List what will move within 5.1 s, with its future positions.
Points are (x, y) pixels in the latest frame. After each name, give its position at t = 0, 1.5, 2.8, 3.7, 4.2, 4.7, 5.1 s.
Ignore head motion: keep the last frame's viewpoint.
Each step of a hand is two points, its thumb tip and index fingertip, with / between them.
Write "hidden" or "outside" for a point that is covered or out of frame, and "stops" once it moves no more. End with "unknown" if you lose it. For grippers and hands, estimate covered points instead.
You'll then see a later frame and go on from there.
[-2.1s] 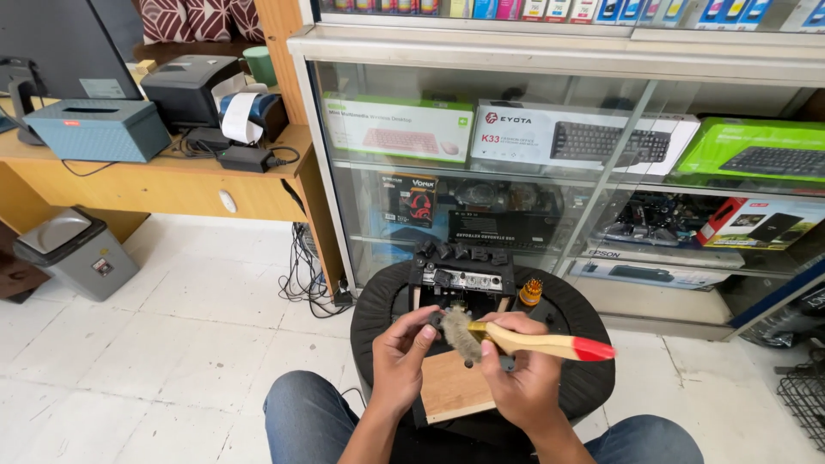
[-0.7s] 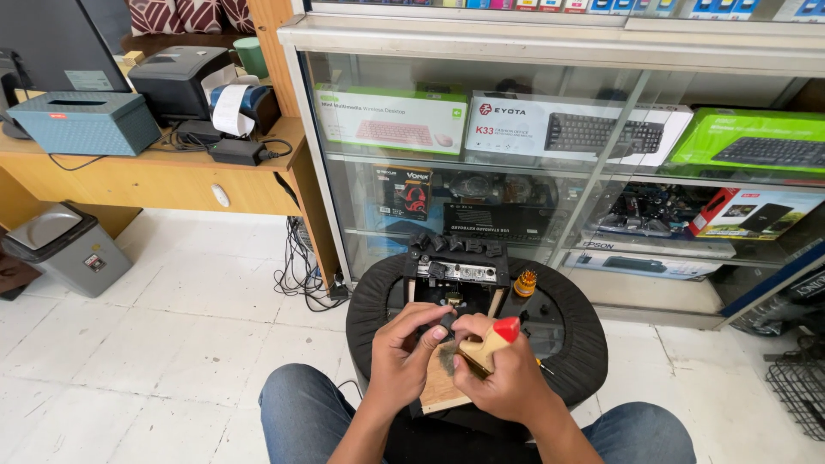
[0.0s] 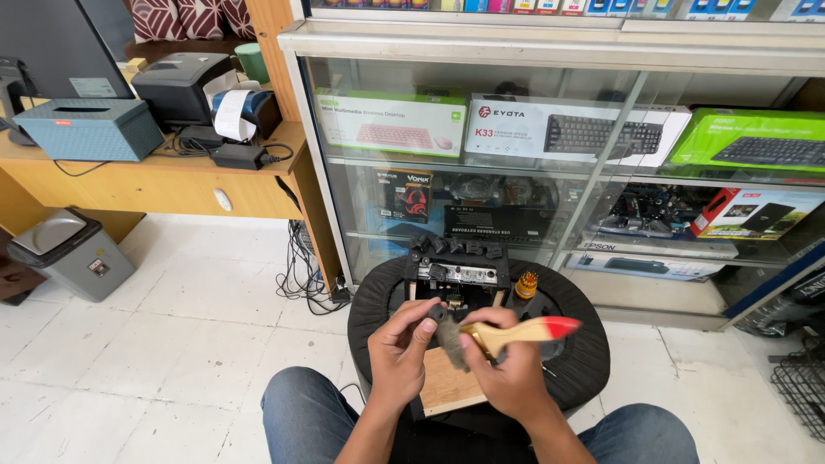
wooden paintbrush with red tip: (505, 335) (514, 329) (522, 325) (500, 322) (495, 348) (563, 351) (643, 356)
small black knob: (434, 312) (426, 313) (419, 317) (424, 305) (411, 284) (433, 257) hidden
left hand: (433, 322)/(438, 301) (420, 316)/(426, 313) (409, 319)/(421, 306) (421, 311)/(424, 296) (410, 289)/(399, 270) (436, 261)/(434, 241) (437, 256)/(432, 242)
right hand: (465, 337)/(469, 320) (472, 312)/(476, 295) (472, 310)/(476, 296) (456, 309)/(464, 298) (457, 344)/(459, 332) (531, 339)/(534, 336) (610, 329)/(619, 329)

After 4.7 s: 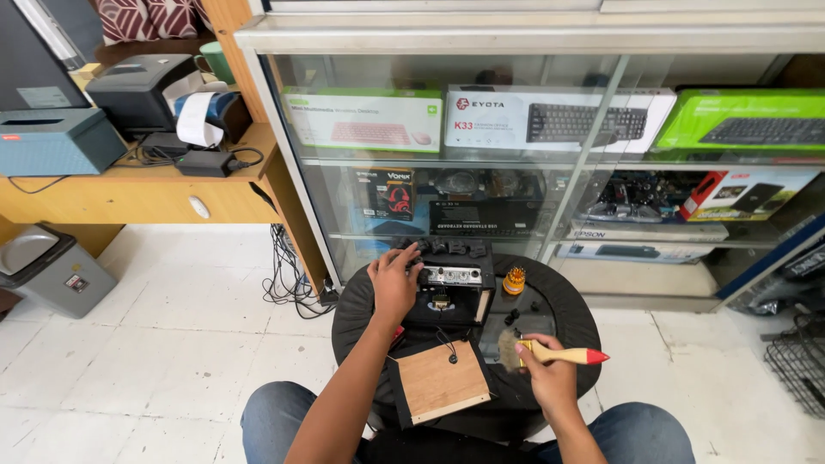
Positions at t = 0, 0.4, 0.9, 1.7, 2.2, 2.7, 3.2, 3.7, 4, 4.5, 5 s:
wooden paintbrush with red tip: (552, 354) (632, 357) (645, 366) (629, 360) (545, 343) (544, 345) (531, 333) (521, 322) (499, 349) (511, 350) (486, 360)
small black knob: hidden hidden (516, 334) (550, 334) (460, 351) (438, 344) (444, 335) (432, 336) (411, 332) (412, 331) (400, 335)
left hand: (419, 266)/(415, 245) (418, 262)/(412, 247) (526, 336)/(525, 326) (558, 338)/(556, 329) (456, 352)/(461, 347) (436, 352)/(439, 337) (451, 344)/(443, 330) (432, 343)/(431, 329) (410, 343)/(411, 324) (411, 342)/(410, 323) (402, 342)/(412, 325)
right hand: (518, 344)/(522, 340) (599, 330)/(608, 329) (619, 335)/(625, 341) (605, 336)/(605, 336) (517, 335)/(522, 325) (498, 336)/(509, 321) (485, 323)/(500, 309) (477, 315)/(487, 301) (454, 347)/(462, 334) (464, 340)/(475, 324) (438, 349)/(450, 332)

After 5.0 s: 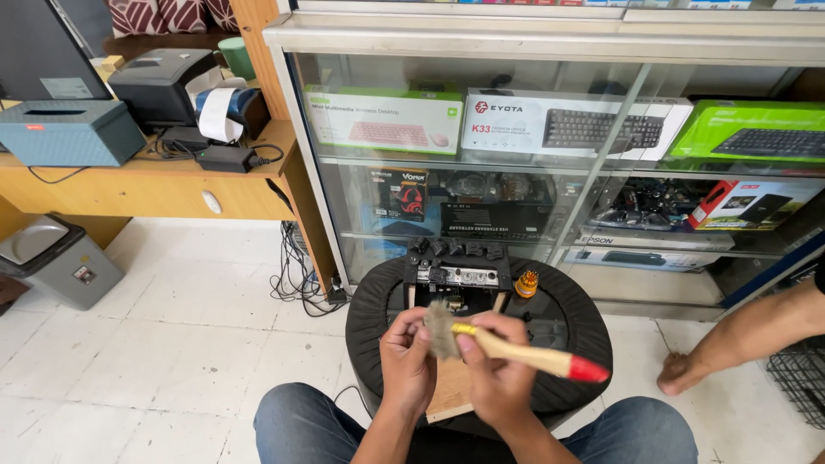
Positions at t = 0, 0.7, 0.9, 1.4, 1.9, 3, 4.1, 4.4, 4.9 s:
wooden paintbrush with red tip: (513, 351) (501, 360) (523, 353) (504, 357) (506, 356) (540, 355) (500, 356) (486, 356) (545, 309)
small black knob: (424, 325) (428, 311) (430, 310) (422, 308) (420, 309) (437, 316) (427, 309) (423, 314) (423, 318)
left hand: (427, 331)/(435, 316) (423, 316)/(432, 304) (425, 316)/(433, 304) (422, 314)/(427, 294) (419, 317)/(420, 303) (430, 324)/(432, 306) (421, 316)/(424, 299) (413, 320)/(421, 304) (416, 323)/(419, 306)
right hand: (465, 339)/(477, 322) (456, 341)/(468, 328) (478, 332)/(494, 319) (460, 337)/(475, 323) (463, 339)/(475, 324) (493, 333)/(511, 320) (452, 351)/(460, 335) (448, 347)/(456, 333) (511, 301)/(519, 290)

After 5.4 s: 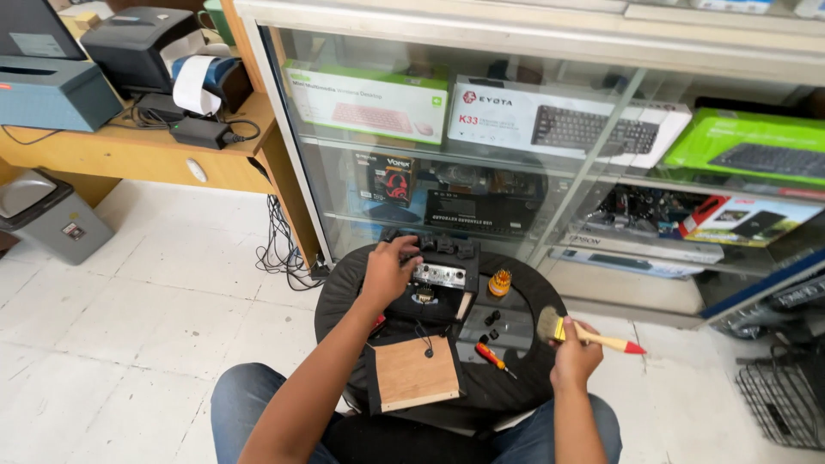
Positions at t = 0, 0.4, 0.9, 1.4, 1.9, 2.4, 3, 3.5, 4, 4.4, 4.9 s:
wooden paintbrush with red tip: (589, 336) (567, 318) (582, 332) (588, 336) (589, 310) (570, 308) (548, 292) (515, 326) (509, 314) (515, 294) (512, 285)
small black knob: (494, 335) (494, 335) (495, 335) (514, 327) (498, 310) (472, 312) (464, 314) (456, 311) (448, 309) (445, 311) (431, 311)
left hand: (420, 260)/(415, 241) (418, 267)/(417, 252) (500, 347)/(498, 334) (516, 333)/(513, 313) (500, 315)/(491, 290) (467, 317)/(469, 306) (463, 318)/(463, 309) (456, 318)/(460, 304) (440, 310)/(445, 301) (437, 310)/(441, 302) (426, 309)/(431, 303)
right hand: (568, 315)/(576, 321) (548, 299)/(555, 304) (566, 310)/(567, 319) (571, 316)/(574, 321) (556, 298)/(574, 294) (530, 302)/(549, 292) (501, 294)/(518, 278) (466, 320)/(474, 303) (470, 314)/(471, 298) (477, 300)/(481, 281) (469, 298)/(491, 275)

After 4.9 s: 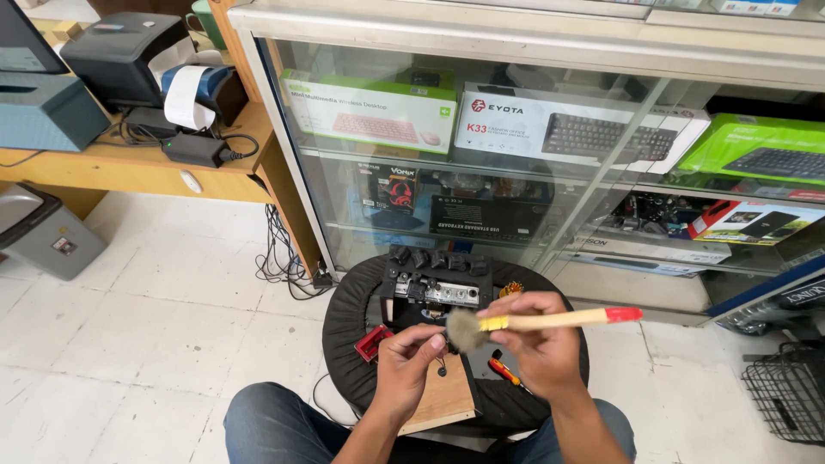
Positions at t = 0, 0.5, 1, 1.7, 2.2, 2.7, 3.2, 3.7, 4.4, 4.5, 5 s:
wooden paintbrush with red tip: (539, 322) (526, 332) (570, 355) (542, 351) (512, 366) (492, 367) (519, 348) (498, 364) (497, 352) (512, 346) (519, 367)
small black knob: (447, 338) (451, 329) (455, 320) (448, 308) (455, 304) (447, 304) (439, 304) (438, 306) (436, 308) stops
left hand: (444, 339)/(448, 331) (445, 344)/(450, 340) (452, 323)/(439, 282) (441, 313)/(450, 299) (450, 312)/(452, 296) (444, 311)/(450, 303) (431, 313)/(433, 299) (433, 317)/(436, 312) (429, 317)/(428, 302) (430, 317)/(430, 302) (438, 317)/(440, 303)
right hand: (493, 335)/(516, 311) (479, 344)/(497, 322) (516, 341)/(538, 320) (496, 337)/(500, 320) (479, 331)/(488, 321) (460, 346)/(464, 334) (481, 324)/(488, 314) (451, 345)/(458, 335) (454, 336)/(455, 323) (470, 332)/(476, 318) (475, 344)/(484, 331)

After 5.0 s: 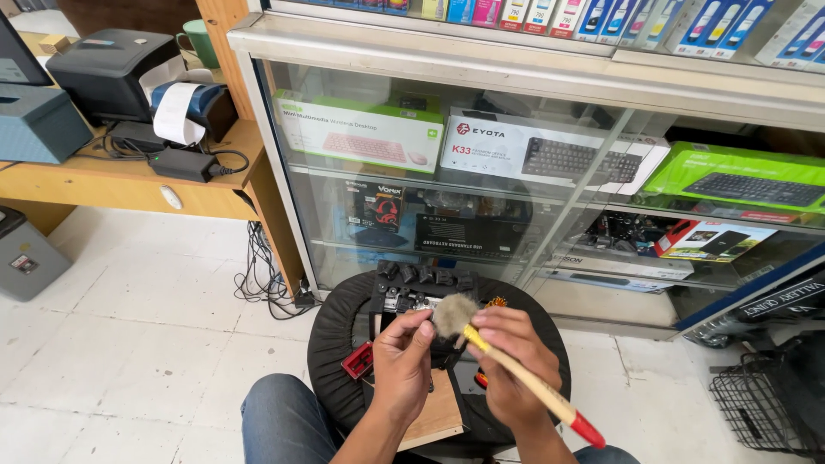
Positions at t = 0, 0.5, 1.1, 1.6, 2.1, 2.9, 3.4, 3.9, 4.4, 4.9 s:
wooden paintbrush with red tip: (513, 367) (572, 354) (587, 387) (590, 390) (590, 397) (573, 382) (533, 371) (508, 381) (516, 378) (536, 387)
small black knob: (433, 321) (410, 287) (427, 299) hidden hidden hidden hidden hidden hidden hidden
small black knob: (485, 367) (485, 367) (485, 367) (483, 367) (475, 368) (484, 336) (451, 338) (440, 332) (441, 332) (447, 331)
left hand: (430, 325)/(432, 313) (413, 297)/(404, 282) (437, 298)/(436, 293) (486, 371)/(488, 363) (478, 375)/(481, 366) (487, 347)/(480, 330) (458, 343)/(446, 319) (439, 342)/(424, 318) (442, 343)/(419, 311) (440, 338)/(444, 321)
right hand: (470, 346)/(480, 334) (546, 340)/(551, 329) (568, 370)/(574, 365) (570, 369)/(580, 368) (571, 376)/(580, 376) (531, 368)/(538, 351) (489, 361)/(495, 346) (472, 362)/(473, 347) (479, 355)/(492, 343) (495, 363)/(506, 349)

